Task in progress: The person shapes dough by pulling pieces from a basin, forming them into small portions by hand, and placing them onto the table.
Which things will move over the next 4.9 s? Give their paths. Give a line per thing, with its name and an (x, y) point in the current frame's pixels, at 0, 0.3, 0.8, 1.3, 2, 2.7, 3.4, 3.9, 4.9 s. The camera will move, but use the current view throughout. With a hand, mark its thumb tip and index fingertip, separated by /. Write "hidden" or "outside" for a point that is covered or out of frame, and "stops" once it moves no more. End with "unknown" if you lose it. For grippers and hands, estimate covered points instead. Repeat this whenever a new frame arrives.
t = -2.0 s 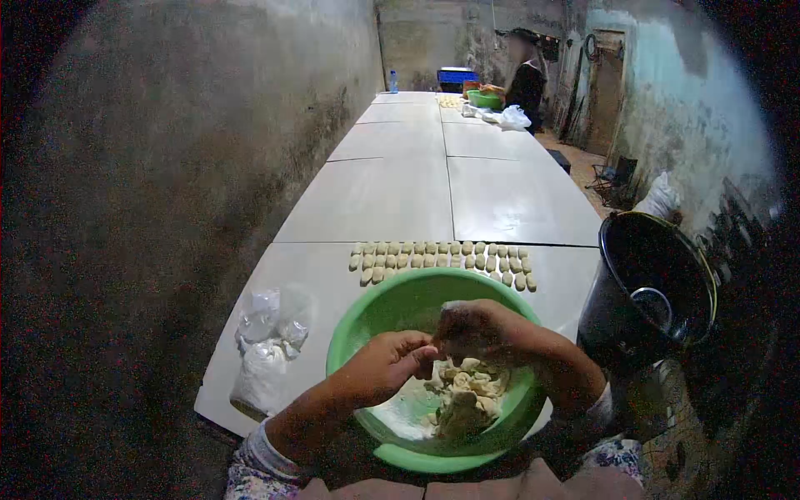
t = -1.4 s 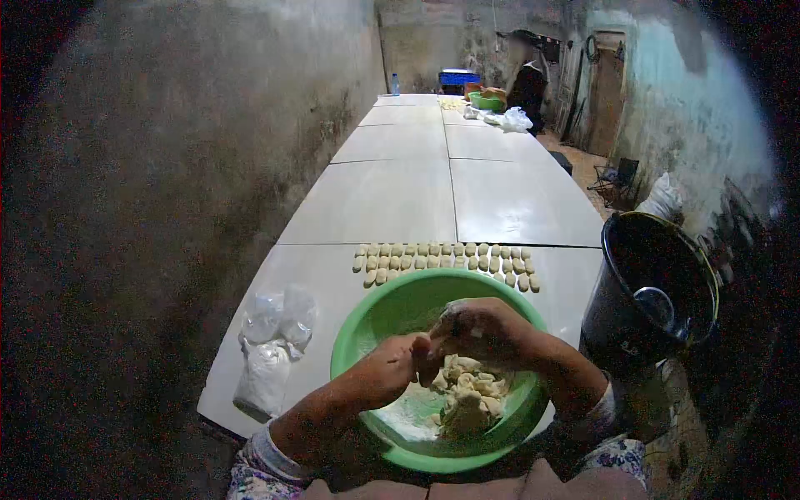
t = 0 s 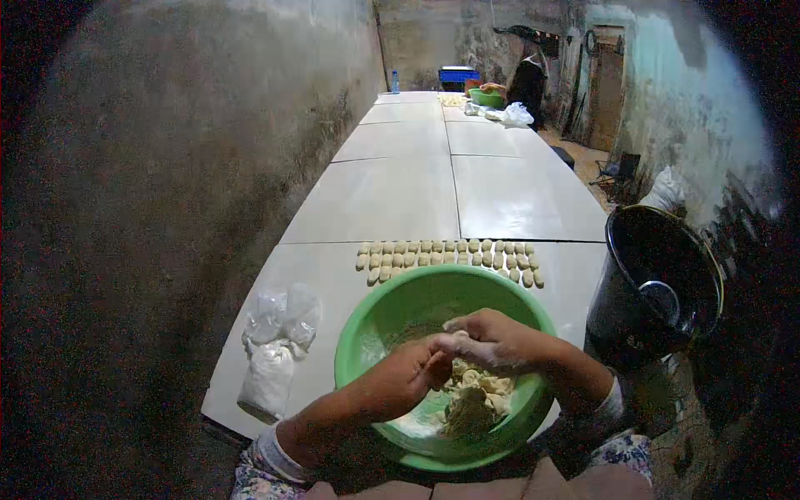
small dough piece: (458, 336) (448, 333) (446, 335) (442, 332) (433, 327) (429, 312) (424, 326) (442, 330) (441, 332)
left hand: (449, 349)/(449, 361) (452, 355)/(459, 353) (457, 354)/(452, 347) (441, 339)/(450, 361) (428, 325)/(439, 352) (427, 319)/(426, 312) (422, 321)/(412, 286) (441, 339)/(450, 336) (448, 346)/(449, 344)
right hand: (439, 335)/(445, 354) (447, 323)/(438, 348) (448, 330)/(438, 350) (448, 327)/(445, 353) (444, 347)/(435, 326) (450, 329)/(442, 312) (447, 336)/(434, 315) (444, 339)/(438, 323) (442, 328)/(442, 339)

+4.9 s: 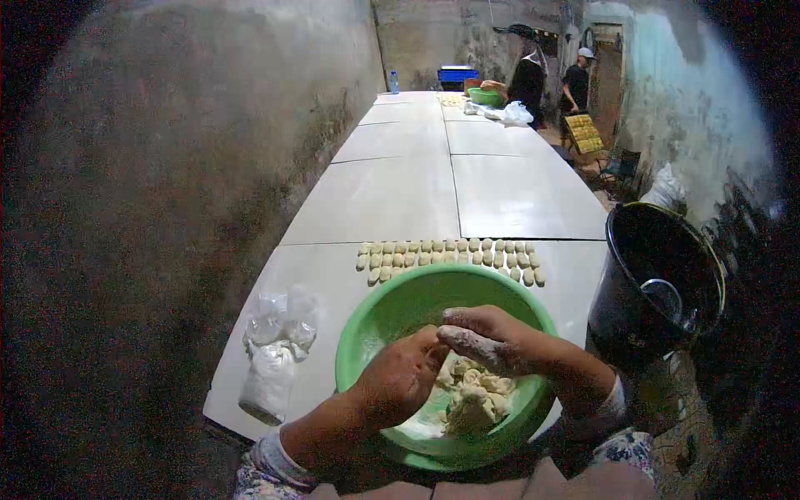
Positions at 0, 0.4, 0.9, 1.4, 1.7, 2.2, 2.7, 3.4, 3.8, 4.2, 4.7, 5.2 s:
green plastic basin: (448, 366) (448, 366) (448, 366) (448, 366) (448, 366) (449, 366) (446, 401) stops
small dough piece: (441, 332) (443, 335) (440, 336) (441, 335) (437, 332) (486, 262) (502, 259) (398, 268) (351, 272) (361, 276) stops
left hand: (448, 347)/(449, 344) (449, 344)/(447, 348) (444, 345)/(445, 361) (431, 333)/(437, 362) (430, 334)/(443, 351) (388, 314)/(367, 277) (380, 347)/(403, 306) (420, 294)/(421, 289) (351, 264)/(349, 265) (360, 272)/(358, 265) (357, 272)/(356, 263) (349, 263)/(357, 254)
right hand: (442, 329)/(442, 339) (449, 320)/(446, 327) (444, 331)/(442, 339) (448, 317)/(442, 326) (443, 346)/(435, 321) (491, 271)/(485, 255) (503, 246)/(506, 240) (430, 290)/(429, 280) (431, 284)/(429, 276) (433, 294)/(431, 285) (438, 281)/(435, 272) (475, 318)/(468, 301)

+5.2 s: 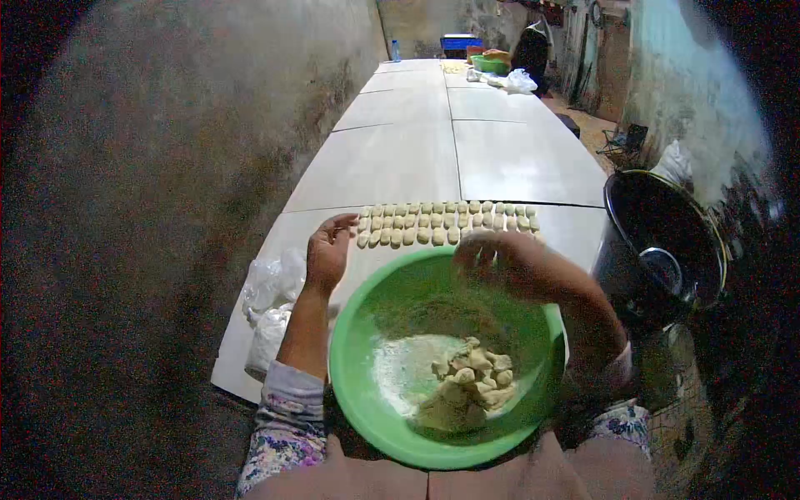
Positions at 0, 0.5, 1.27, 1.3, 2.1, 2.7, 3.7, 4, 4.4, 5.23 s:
small dough piece: hidden hidden (432, 342) (431, 341) (426, 315) (419, 308) (420, 320) (421, 314) (422, 314) (420, 302)
left hand: (348, 225)/(356, 215) (445, 329)/(449, 318) (449, 347)/(458, 332) (449, 349)/(460, 329) (424, 328)/(435, 338) (419, 317)/(421, 331) (420, 318)/(420, 331) (431, 323)/(429, 329) (432, 330)/(432, 325) (423, 314)/(418, 306)
right hand: (469, 273)/(462, 257) (464, 392)/(452, 383) (439, 359)/(441, 351) (440, 358)/(440, 348) (437, 324)/(434, 319) (434, 314)/(437, 306) (441, 336)/(418, 303) (437, 318)/(433, 294) (435, 322)/(428, 309) (438, 303)/(445, 297)

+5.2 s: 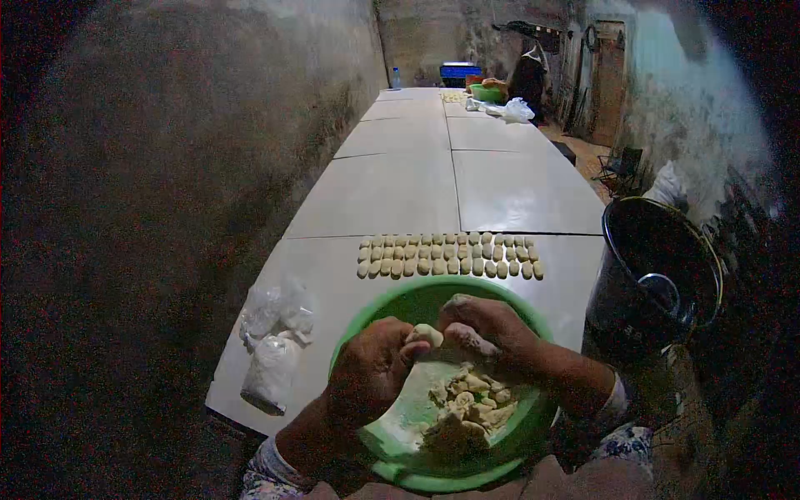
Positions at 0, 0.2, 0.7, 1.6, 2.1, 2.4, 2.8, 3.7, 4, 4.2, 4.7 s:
small dough piece: (425, 335) (428, 337) (435, 341) (432, 348) (429, 342) (433, 338) (429, 341) (388, 385) (397, 360) (389, 356) (413, 348)
left hand: (428, 347)/(422, 339) (426, 341)/(422, 343) (428, 360)/(441, 364) (438, 373)/(426, 364) (423, 340)/(419, 334) (425, 342)/(421, 338) (424, 349)/(432, 358) (380, 381)/(400, 391) (391, 338)/(390, 371) (381, 328)/(384, 361) (419, 342)/(424, 354)
right hand: (443, 336)/(449, 330) (436, 348)/(442, 330) (444, 341)/(444, 341) (442, 353)/(441, 339) (432, 360)/(434, 329) (441, 355)/(438, 341) (437, 361)/(428, 352) (476, 421)/(465, 415) (471, 427)/(461, 422) (471, 424)/(461, 418) (443, 377)/(444, 365)

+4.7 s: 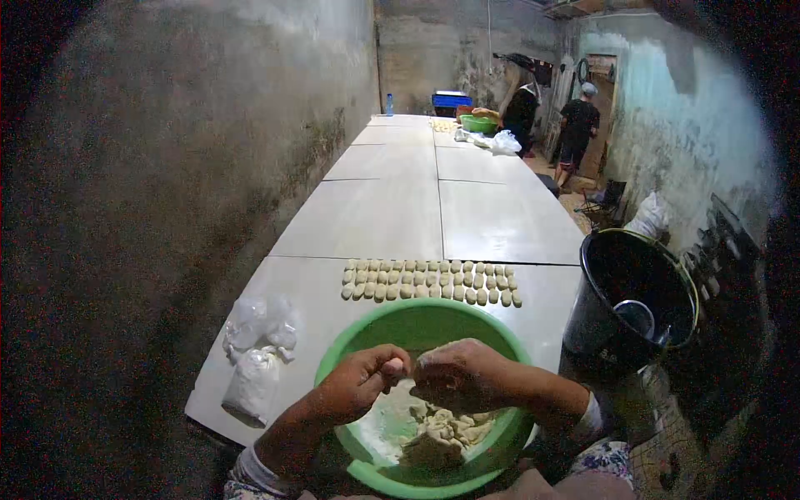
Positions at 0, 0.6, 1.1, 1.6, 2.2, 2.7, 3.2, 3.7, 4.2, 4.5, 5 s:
small dough piece: (398, 365) (406, 368) (410, 372) (403, 373) (396, 355) (400, 367) (403, 360) (411, 372) (406, 371) (411, 376) (407, 370)
left hand: (404, 359)/(407, 371) (412, 380)/(414, 346) (413, 384)/(418, 385) (401, 367)/(409, 380) (401, 355)/(410, 363) (406, 374)/(416, 372) (406, 370)/(410, 362) (413, 370)/(418, 364) (408, 371)/(417, 380) (414, 384)/(430, 376) (403, 361)/(411, 386)
right hand: (425, 392)/(426, 382) (419, 384)/(408, 369) (429, 386)/(413, 368) (435, 360)/(433, 377) (418, 386)/(428, 371) (421, 383)/(406, 346) (417, 372)/(403, 350) (420, 382)/(426, 362) (427, 389)/(412, 363) (421, 388)/(420, 370) (421, 384)/(419, 363)

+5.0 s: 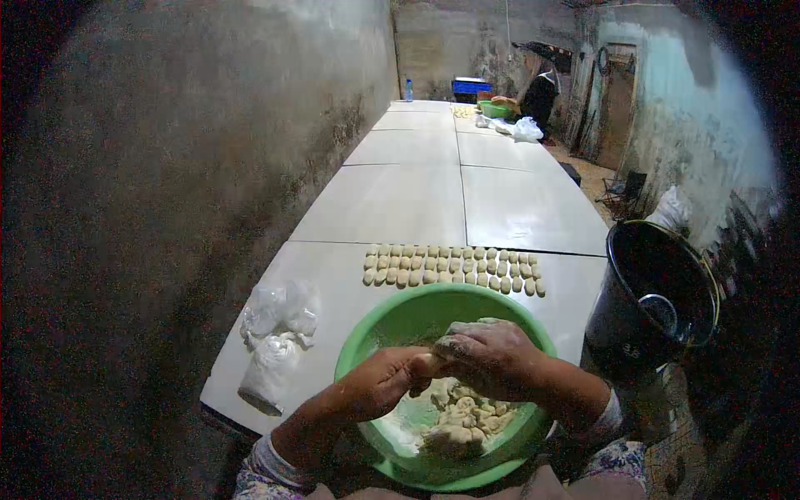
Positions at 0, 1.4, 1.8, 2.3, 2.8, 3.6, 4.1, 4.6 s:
left hand: (428, 350)/(434, 376) (434, 362)/(439, 366) (430, 356)/(438, 361) (438, 362)/(444, 358) (442, 375)/(450, 376) (434, 362)/(436, 370) (440, 367)/(437, 375) (439, 369)/(440, 379)
right hand: (445, 375)/(444, 352) (450, 367)/(444, 353) (446, 360)/(431, 339) (445, 368)/(437, 349) (445, 373)/(446, 372) (448, 361)/(448, 350) (448, 377)/(444, 353) (443, 374)/(448, 361)

